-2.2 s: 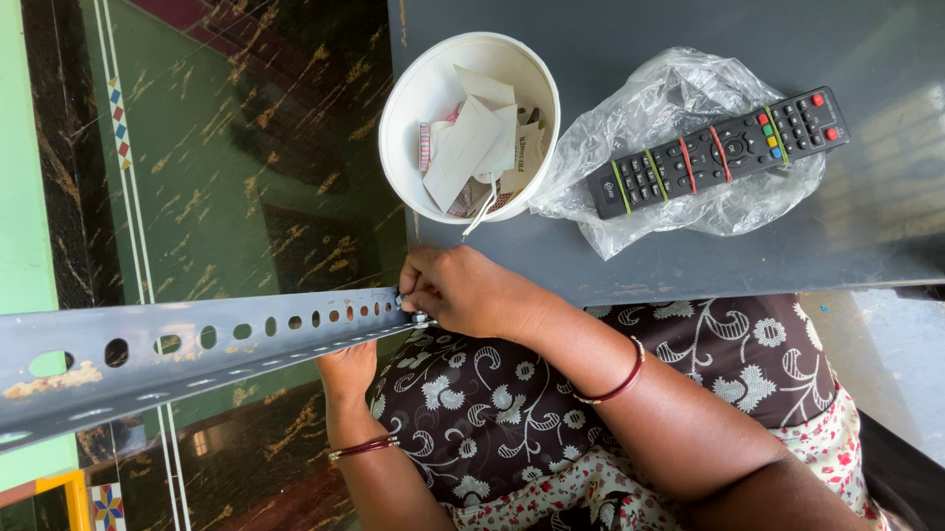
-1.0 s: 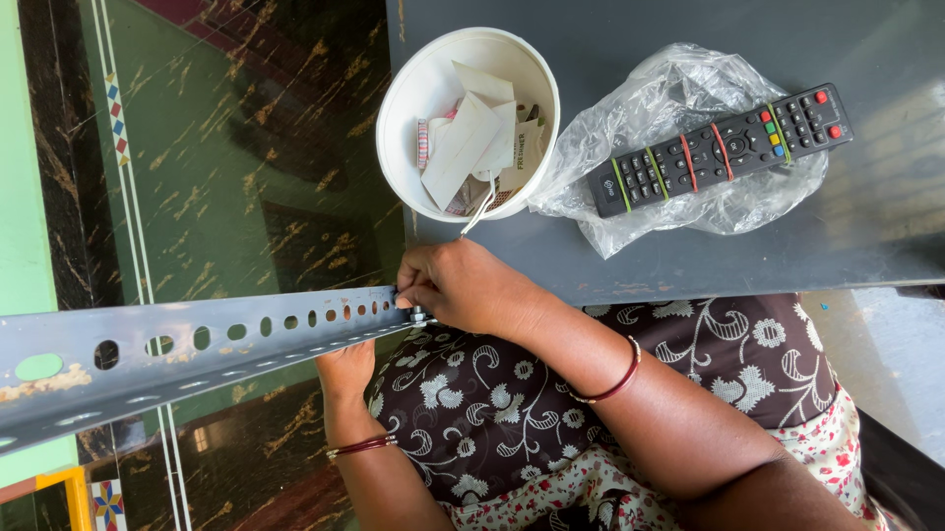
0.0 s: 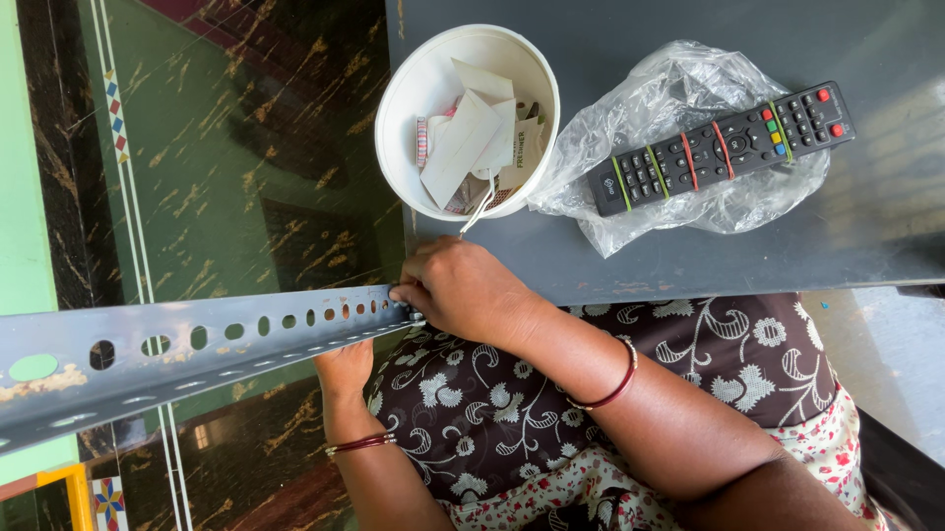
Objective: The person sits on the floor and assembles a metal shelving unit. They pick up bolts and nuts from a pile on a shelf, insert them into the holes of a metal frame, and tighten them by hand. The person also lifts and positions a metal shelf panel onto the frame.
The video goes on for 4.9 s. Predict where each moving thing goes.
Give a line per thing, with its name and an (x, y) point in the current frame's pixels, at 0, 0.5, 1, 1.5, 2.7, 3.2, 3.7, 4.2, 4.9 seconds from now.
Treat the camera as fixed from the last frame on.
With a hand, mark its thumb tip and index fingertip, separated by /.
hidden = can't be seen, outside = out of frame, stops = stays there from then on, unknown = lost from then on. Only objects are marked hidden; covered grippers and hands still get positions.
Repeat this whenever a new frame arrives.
left hand: (359, 316)/(349, 303) (372, 315)/(358, 301) (358, 316)/(351, 299) (370, 312)/(357, 300) (376, 306)/(370, 300) stops

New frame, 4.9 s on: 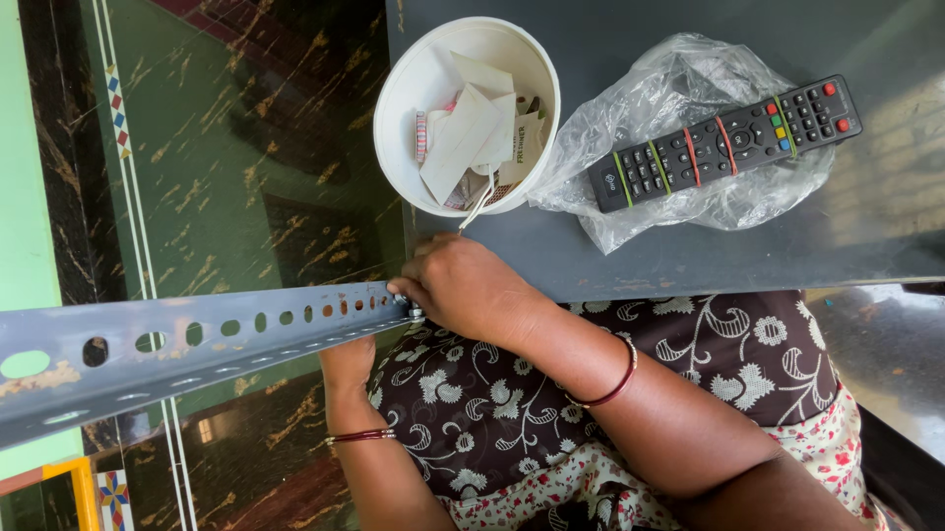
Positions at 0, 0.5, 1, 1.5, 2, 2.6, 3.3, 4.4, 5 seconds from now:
right hand: (393, 289)/(412, 286) (397, 292)/(418, 286) (401, 317)/(422, 293) (407, 309)/(415, 290) (407, 309)/(416, 284) (402, 299)/(421, 292) (401, 311)/(422, 292) (407, 308)/(426, 292) (405, 297)/(426, 297)

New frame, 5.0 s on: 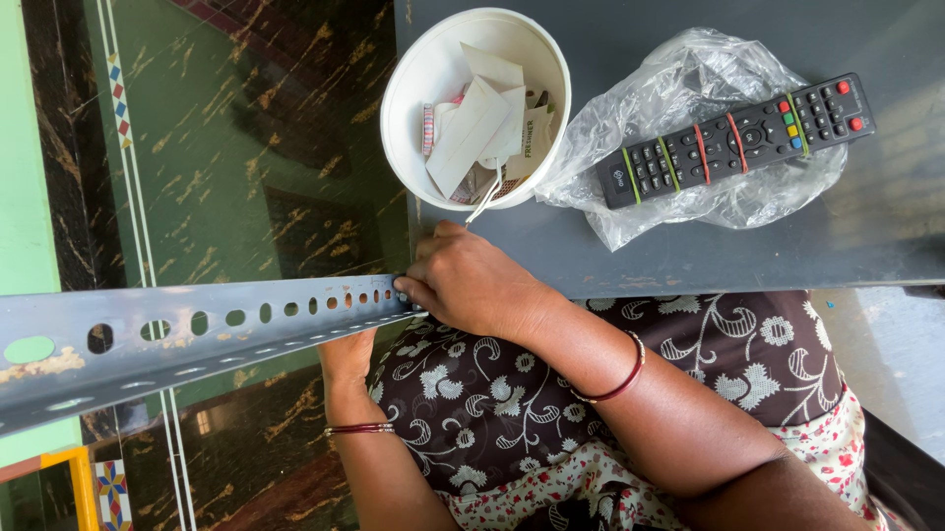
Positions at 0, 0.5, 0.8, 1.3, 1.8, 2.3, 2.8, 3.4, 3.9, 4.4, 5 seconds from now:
left hand: (376, 304)/(357, 286) (378, 305)/(356, 283) (382, 304)/(363, 284) (380, 305)/(361, 285) (385, 303)/(366, 285) (385, 304)/(366, 286) (409, 283)/(408, 281) (395, 314)/(397, 306) (390, 317)/(383, 304) (384, 317)/(377, 305) (398, 318)/(387, 305)
right hand: (402, 293)/(423, 292) (394, 279)/(417, 281) (397, 287)/(428, 292) (398, 287)/(426, 289) (401, 274)/(420, 272) (401, 289)/(417, 275) (418, 292)/(421, 287) (422, 314)/(412, 300) (430, 304)/(415, 289) (406, 309)/(393, 294) (452, 303)/(444, 281)

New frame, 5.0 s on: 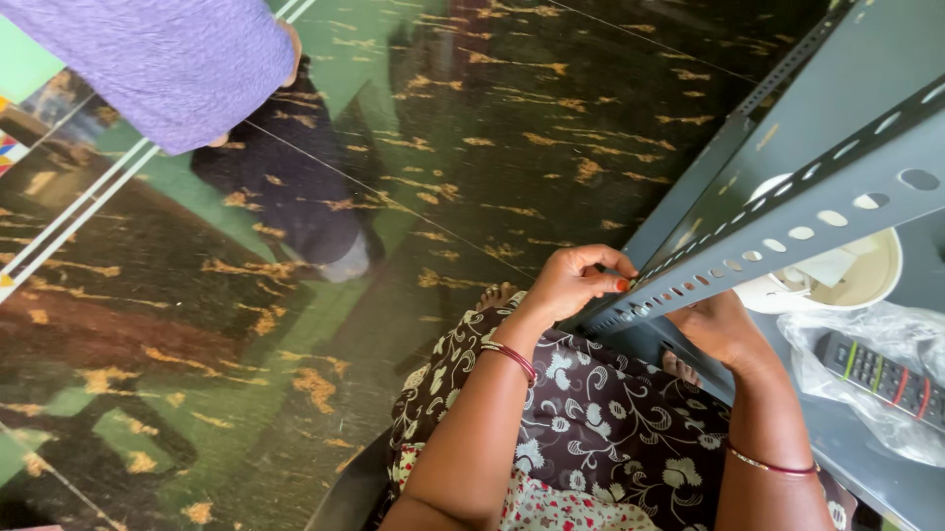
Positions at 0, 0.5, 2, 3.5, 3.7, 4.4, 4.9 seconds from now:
grey metal shelving unit: (834, 162) (834, 162) (834, 162) (834, 162) (834, 162) outside outside
left hand: (624, 284)/(632, 269) (622, 284)/(627, 271) (619, 273)/(620, 275) (619, 264)/(622, 257) (617, 263)/(621, 256) (762, 273)/(743, 210) (733, 250)/(730, 195)
right hand: (662, 309)/(659, 290) (657, 305)/(658, 285) (646, 291)/(643, 274) (667, 284)/(657, 268) (669, 285)/(661, 270) (916, 389)/(908, 372) outside

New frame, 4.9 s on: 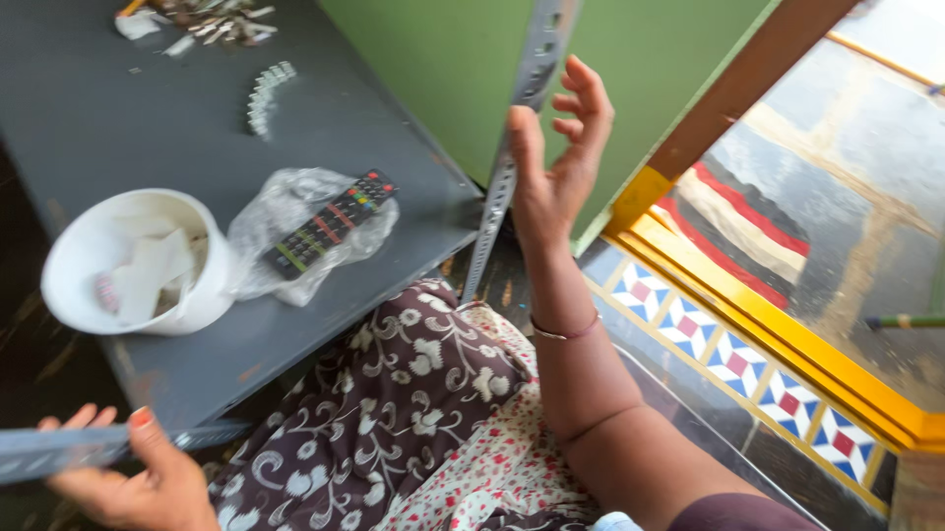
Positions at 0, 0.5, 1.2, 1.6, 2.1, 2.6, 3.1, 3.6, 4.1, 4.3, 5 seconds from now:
grey metal shelving unit: (214, 125) (225, 134) (199, 167) (148, 163) (144, 202) (163, 184) (150, 182) (112, 212) (137, 230) (138, 227) (177, 210)
left hand: (147, 409)/(54, 426) (140, 399)/(65, 428) outside (257, 426)/(182, 393) (186, 369)/(116, 384) (207, 370)/(167, 370) (128, 398)/(95, 381) outside outside outside (212, 412)/(166, 413)
right hand: (516, 112)/(569, 78) (505, 160)/(518, 131) (390, 298)/(410, 226) (200, 359)/(224, 267) (163, 312)/(154, 247) (299, 125)/(314, 137) (286, 135)/(279, 149) (232, 221)/(228, 228) (255, 208)/(261, 214) (256, 201)/(256, 210) (305, 138)/(309, 147)

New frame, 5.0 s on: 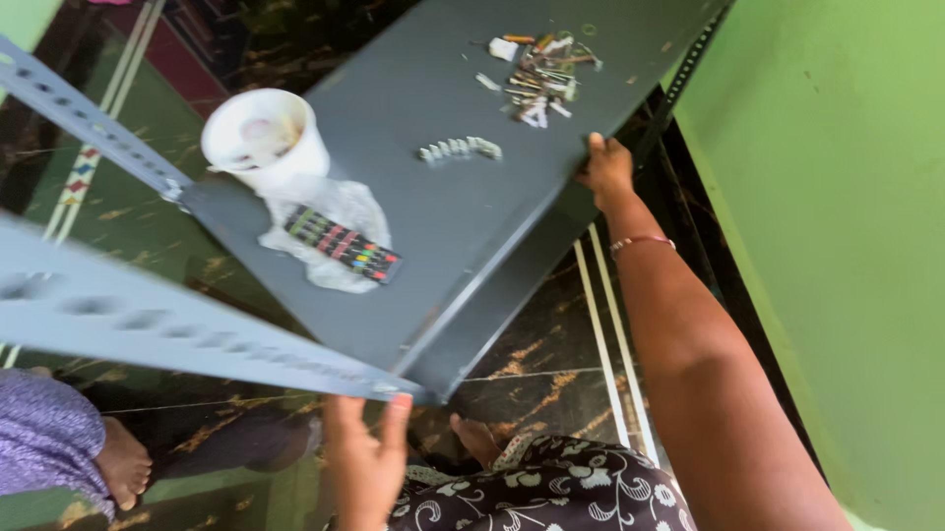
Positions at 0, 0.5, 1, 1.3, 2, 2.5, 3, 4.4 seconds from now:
grey metal shelving unit: (443, 148) (409, 200) (482, 220) (475, 181) (475, 202) (511, 216) (571, 215) (554, 230)
left hand: (403, 397)/(371, 373) (519, 452)/(478, 401) (218, 246)/(102, 253) (159, 206)/(142, 195) (222, 333)/(179, 301) (388, 424)/(341, 384) (418, 410)/(370, 368) (485, 216)/(499, 227)
right hand: (592, 135)/(587, 142) (604, 354)/(511, 292) (540, 391)/(616, 355) (561, 433)/(613, 413) (722, 398)/(770, 369) outside outside outside

